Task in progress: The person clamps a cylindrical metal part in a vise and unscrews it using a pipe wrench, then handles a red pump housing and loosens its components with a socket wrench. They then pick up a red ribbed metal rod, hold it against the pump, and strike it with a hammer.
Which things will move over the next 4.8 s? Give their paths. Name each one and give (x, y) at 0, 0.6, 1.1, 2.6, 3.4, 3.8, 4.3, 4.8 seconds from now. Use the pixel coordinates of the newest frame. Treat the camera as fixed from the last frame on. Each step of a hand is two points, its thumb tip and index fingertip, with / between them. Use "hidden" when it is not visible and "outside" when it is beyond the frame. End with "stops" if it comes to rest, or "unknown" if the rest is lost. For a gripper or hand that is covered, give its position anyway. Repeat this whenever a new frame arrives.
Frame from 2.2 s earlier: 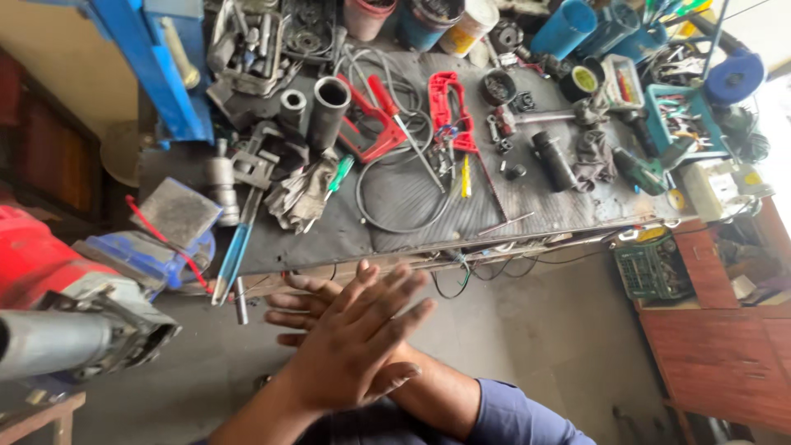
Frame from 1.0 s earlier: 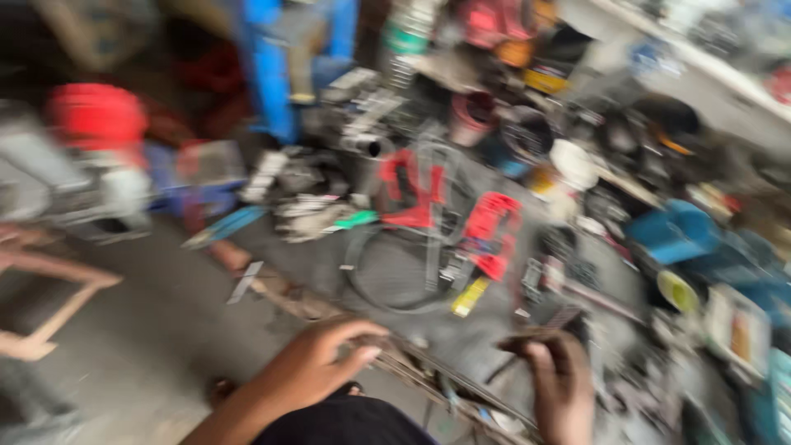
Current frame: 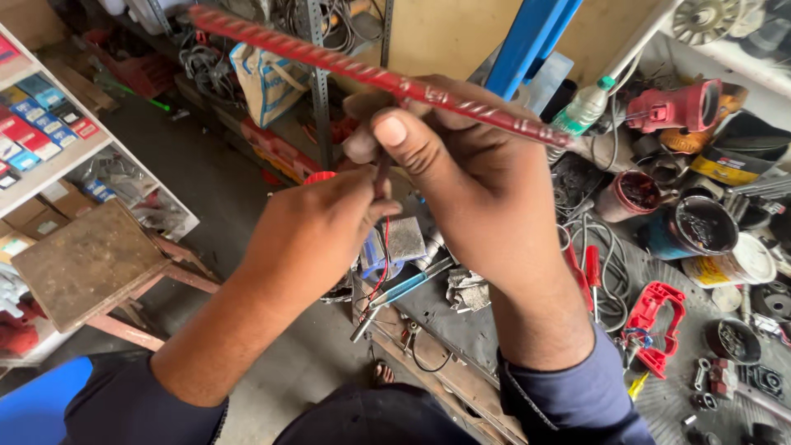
red ribbed T-handle socket wrench: (398, 99) (363, 81) (360, 81) (342, 47) (325, 54) (305, 49) (348, 51) (330, 58)
left hand: (396, 211)/(379, 189) (370, 196)/(344, 185) (369, 199)/(344, 184) (366, 175)/(343, 138) (358, 164)/(343, 151) (336, 166)/(350, 143) (363, 167)/(340, 154) (364, 178)/(340, 153)
right hand: (389, 114)/(370, 103) (377, 85)/(351, 95) (379, 91)/(347, 88) (337, 90)/(359, 81) (329, 88)/(347, 60) (339, 92)/(310, 60) (317, 105)/(335, 70) (340, 100)/(335, 94)

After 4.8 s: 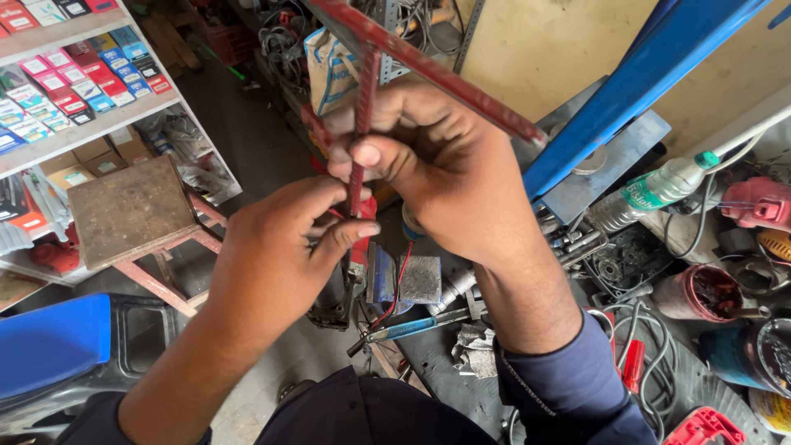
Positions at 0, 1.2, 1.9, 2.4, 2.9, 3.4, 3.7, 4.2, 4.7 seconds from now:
red ribbed T-handle socket wrench: (367, 84) (318, 56) (345, 131) (322, 149) (290, 173) (275, 203) (246, 195) (204, 197) (347, 127)
left hand: (374, 232)/(354, 196) outside/(336, 19) (359, 79)/(366, 73) outside (153, 121)/(98, 117) (142, 138)/(51, 125) outside outside/(48, 157) (80, 199)/(128, 177)
right hand: (357, 145)/(352, 137) (341, 226)/(328, 210) (338, 239)/(352, 234) (275, 263)/(272, 246) (296, 281)/(293, 264) (299, 291)/(287, 275) (302, 291)/(290, 277) (241, 301)/(256, 286) (254, 270)/(288, 273)

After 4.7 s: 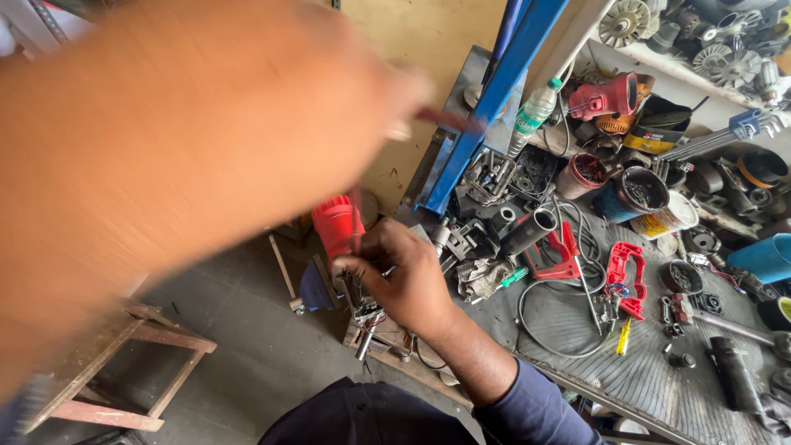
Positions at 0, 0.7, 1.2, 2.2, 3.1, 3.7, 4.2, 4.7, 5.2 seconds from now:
red ribbed T-handle socket wrench: (426, 115) (478, 130) (402, 198) (453, 120) hidden hidden (221, 163) (473, 169) (418, 187)
left hand: (370, 190)/(346, 184) (423, 187)/(416, 172) (447, 203)/(378, 190) (482, 134)/(439, 162) (426, 195)/(419, 179) (506, 142)/(474, 129) (533, 142)/(501, 125) (539, 135)/(514, 119) (454, 119)/(450, 134)
right hand: (342, 265)/(367, 255) (349, 274)/(355, 260) (368, 273)/(365, 251) (364, 277)/(361, 262) (407, 257)/(393, 242) (407, 261)/(399, 263) (394, 262)/(387, 257) (398, 266)/(390, 262) (430, 223)/(413, 203)

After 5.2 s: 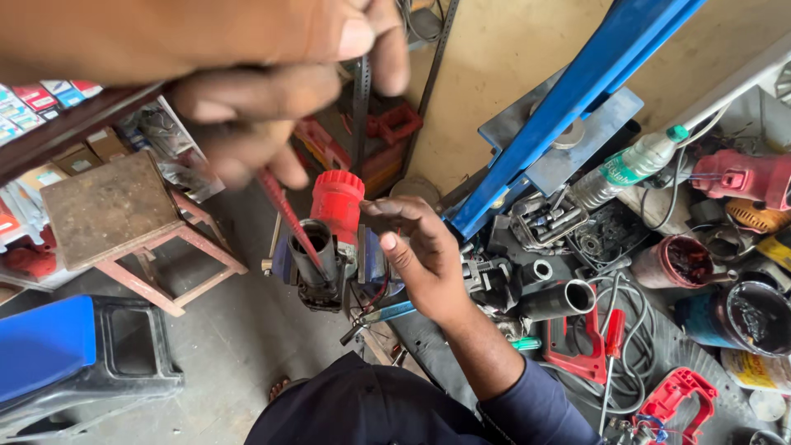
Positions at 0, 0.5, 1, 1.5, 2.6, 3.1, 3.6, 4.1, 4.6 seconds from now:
red ribbed T-handle socket wrench: (260, 173) (477, 23) (334, 75) (363, 154) (273, 88) (354, 133) (345, 199) (287, 137) (20, 264)
left hand: (349, 95)/(359, 120) (423, 160)/(407, 123) (376, 96)/(382, 95) (413, 89)/(391, 46) outside outside (99, 34)/outside (34, 24)/outside outside
right hand: (383, 239)/(376, 208) (379, 249)/(374, 233) (394, 256)/(386, 235) (356, 276)/(355, 241) (277, 245)/(283, 234) (292, 215)/(292, 196) (302, 248)/(301, 237) (290, 250)/(305, 235) (240, 233)/(256, 224)

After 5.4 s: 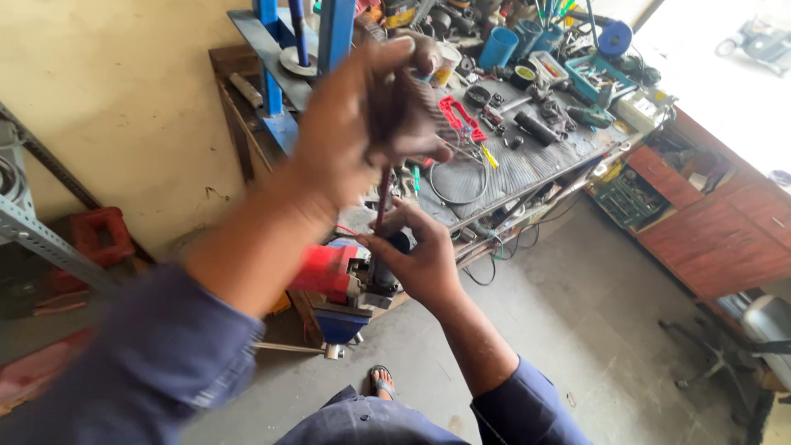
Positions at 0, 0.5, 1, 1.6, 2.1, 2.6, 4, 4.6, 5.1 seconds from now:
red ribbed T-handle socket wrench: (395, 130) (396, 101) (387, 177) (381, 244) (542, 193) (384, 199) (328, 183) (179, 343) outside
left hand: (456, 69)/(484, 83) (405, 78)/(405, 76) (431, 111)/(439, 117) (408, 162)/(421, 165) (418, 204)/(422, 167) (435, 174)/(439, 134) (336, 109)/(395, 158) (206, 264)/(255, 276) outside/(219, 435)
right hand: (365, 238)/(381, 232) (363, 250)/(362, 232) (371, 253)/(362, 235) (391, 265)/(371, 224) (353, 300)/(350, 252) (391, 291)/(360, 249) (376, 287)/(353, 226) (364, 321)/(340, 280) (338, 286)/(331, 266)

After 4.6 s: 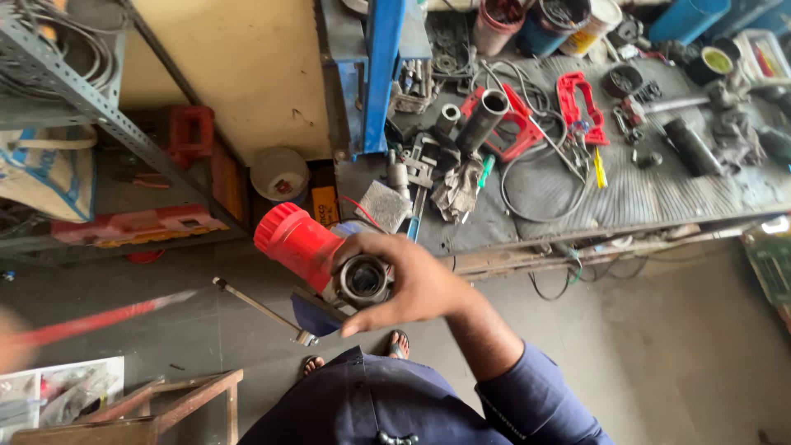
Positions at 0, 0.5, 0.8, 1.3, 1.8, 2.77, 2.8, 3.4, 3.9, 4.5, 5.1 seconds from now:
red ribbed T-handle socket wrench: (68, 329) (146, 432) (217, 426) (227, 388) (204, 351) (249, 318) (240, 313) (490, 212) (456, 251) (434, 233) (441, 241)
left hand: (112, 251)/(224, 255) (92, 400)/(197, 367) (177, 390)/(238, 376) (204, 338)/(256, 336) (195, 296)/(247, 314) (268, 323)/(301, 281) (264, 318)/(296, 279) unknown
right hand: (346, 334)/(340, 277) (341, 279)/(341, 254) (350, 276)/(350, 252) (355, 286)/(358, 260) (349, 277)/(362, 242) (360, 384)/(362, 361) (353, 386)/(355, 357) (408, 316)/(401, 305) (402, 309)/(399, 289) (394, 308)/(406, 295) (394, 312)/(409, 289)

